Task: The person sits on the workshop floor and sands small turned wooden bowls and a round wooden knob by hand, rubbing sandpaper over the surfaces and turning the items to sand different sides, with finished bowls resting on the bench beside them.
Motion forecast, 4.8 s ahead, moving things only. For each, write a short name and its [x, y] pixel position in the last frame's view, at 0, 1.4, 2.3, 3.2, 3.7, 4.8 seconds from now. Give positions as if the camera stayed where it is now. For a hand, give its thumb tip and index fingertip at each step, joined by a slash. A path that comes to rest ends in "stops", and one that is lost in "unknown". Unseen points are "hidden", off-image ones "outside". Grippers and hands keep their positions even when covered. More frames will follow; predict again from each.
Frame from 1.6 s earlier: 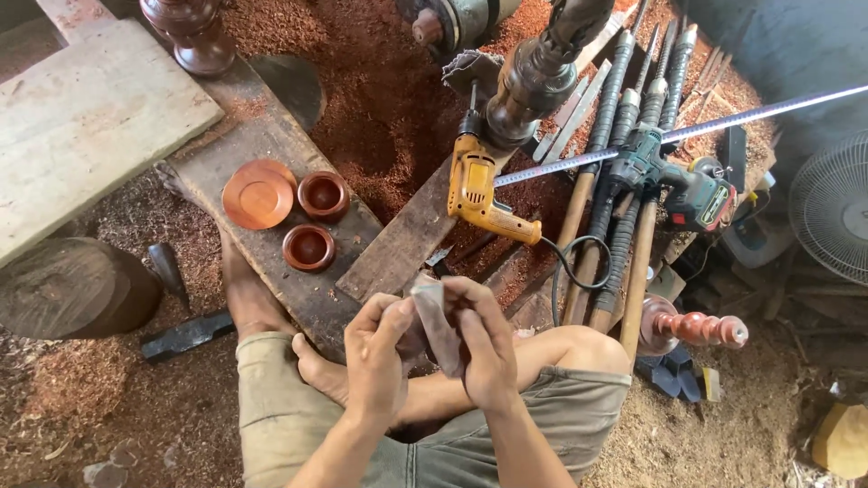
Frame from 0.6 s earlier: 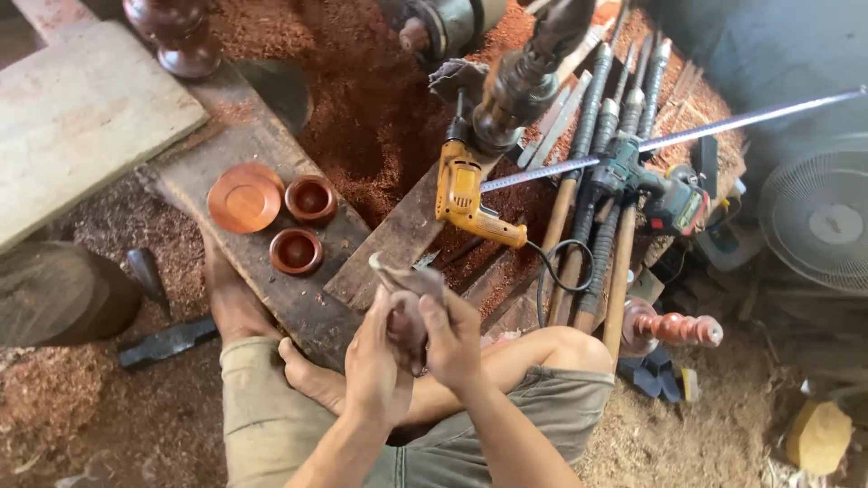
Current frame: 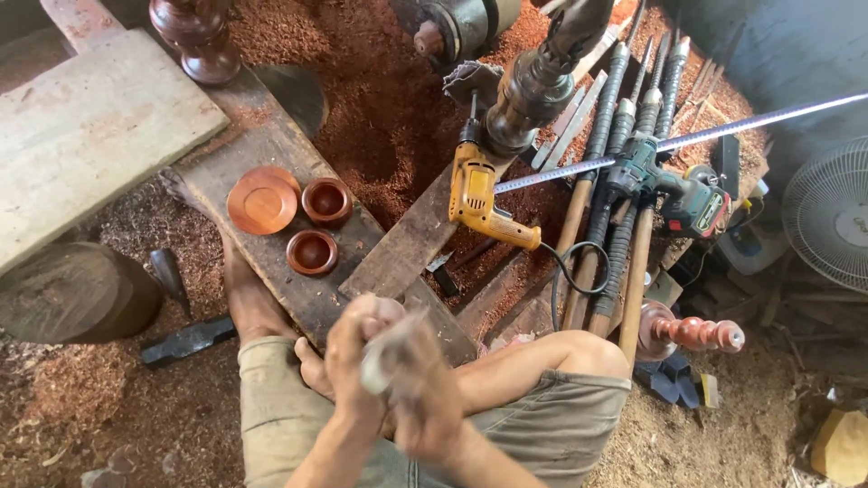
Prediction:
round dark wooden knob piece: [382, 339] [401, 327] [410, 346] [393, 333] [380, 318] [392, 333]
folded grey sandpaper: [389, 357] [424, 339] [415, 298] [462, 347] [410, 344] [390, 292]
left hand: [335, 327]/[365, 317] [370, 302]/[397, 318] [394, 324]/[401, 324] [368, 312]/[391, 322] [377, 310]/[394, 316] [383, 319]/[376, 302]
right hand: [410, 363]/[396, 332] [429, 373]/[452, 318] [405, 377]/[433, 299] [441, 383]/[423, 362] [411, 369]/[416, 323] [428, 331]/[388, 282]

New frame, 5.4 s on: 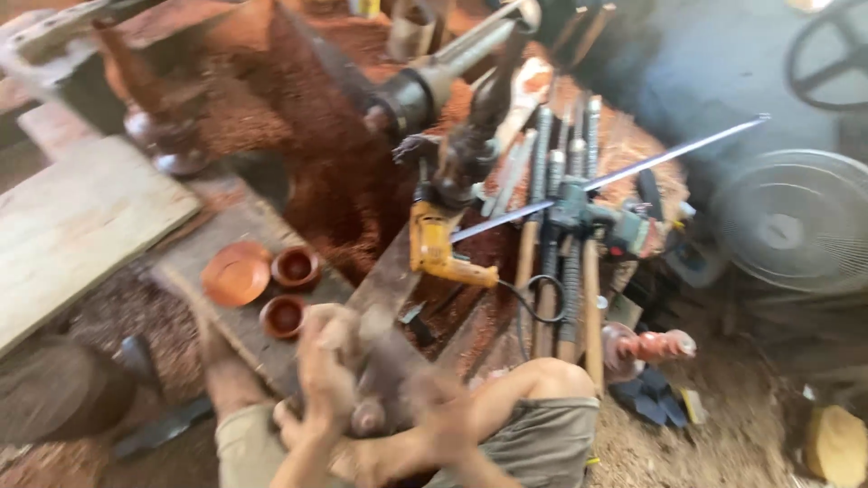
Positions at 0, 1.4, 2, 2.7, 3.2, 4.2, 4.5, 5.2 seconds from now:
round dark wooden knob piece: [340, 342] hidden hidden hidden hidden [375, 403] [368, 417] [352, 414]
folded grey sandpaper: [420, 386] [432, 405] [394, 393] [394, 396] [393, 397] [398, 411] [378, 421] [387, 414]
left hand: [331, 327]/[347, 323] [389, 367]/[390, 325] [363, 367]/[387, 355] [383, 415]/[382, 345] [355, 396]/[366, 345] [353, 427]/[376, 364] [353, 382]/[402, 381] [337, 414]/[366, 345]
right hand: [413, 386]/[408, 367] [416, 393]/[413, 381] [375, 408]/[381, 404] [381, 413]/[378, 384] [376, 426]/[378, 411] [381, 421]/[385, 413] [366, 447]/[373, 438] [369, 414]/[374, 393]

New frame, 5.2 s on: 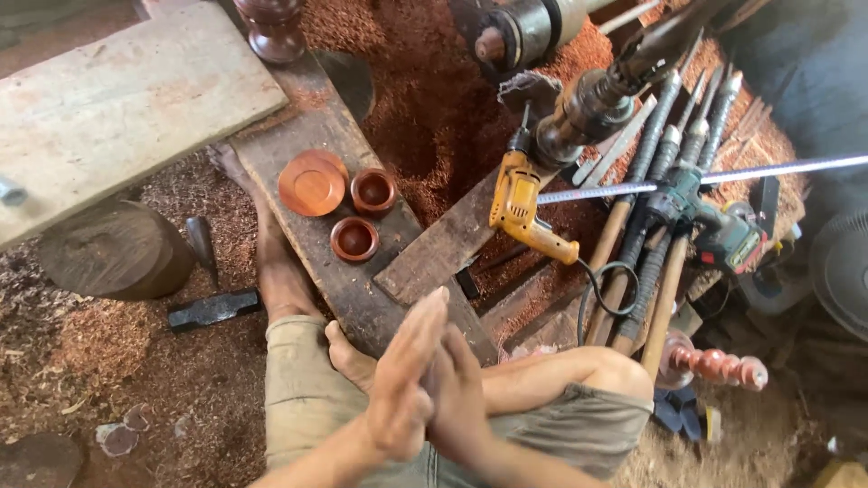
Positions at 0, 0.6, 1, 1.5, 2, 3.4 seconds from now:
round dark wooden knob piece: [407, 363] [395, 358] [398, 356] [414, 336] hidden [370, 341]
folded grey sandpaper: [437, 369] [492, 366] [412, 348] [430, 335] [443, 319] [495, 401]
left hand: [406, 367]/[440, 299] [368, 338]/[404, 326] [390, 324]/[411, 325] [404, 295]/[414, 316] [432, 305]/[419, 300] [346, 309]/[370, 318]
right hand: [418, 365]/[426, 345] [498, 362]/[493, 358] [411, 419]/[417, 341] [410, 414]/[428, 307] [418, 361]/[431, 316] [482, 397]/[467, 362]

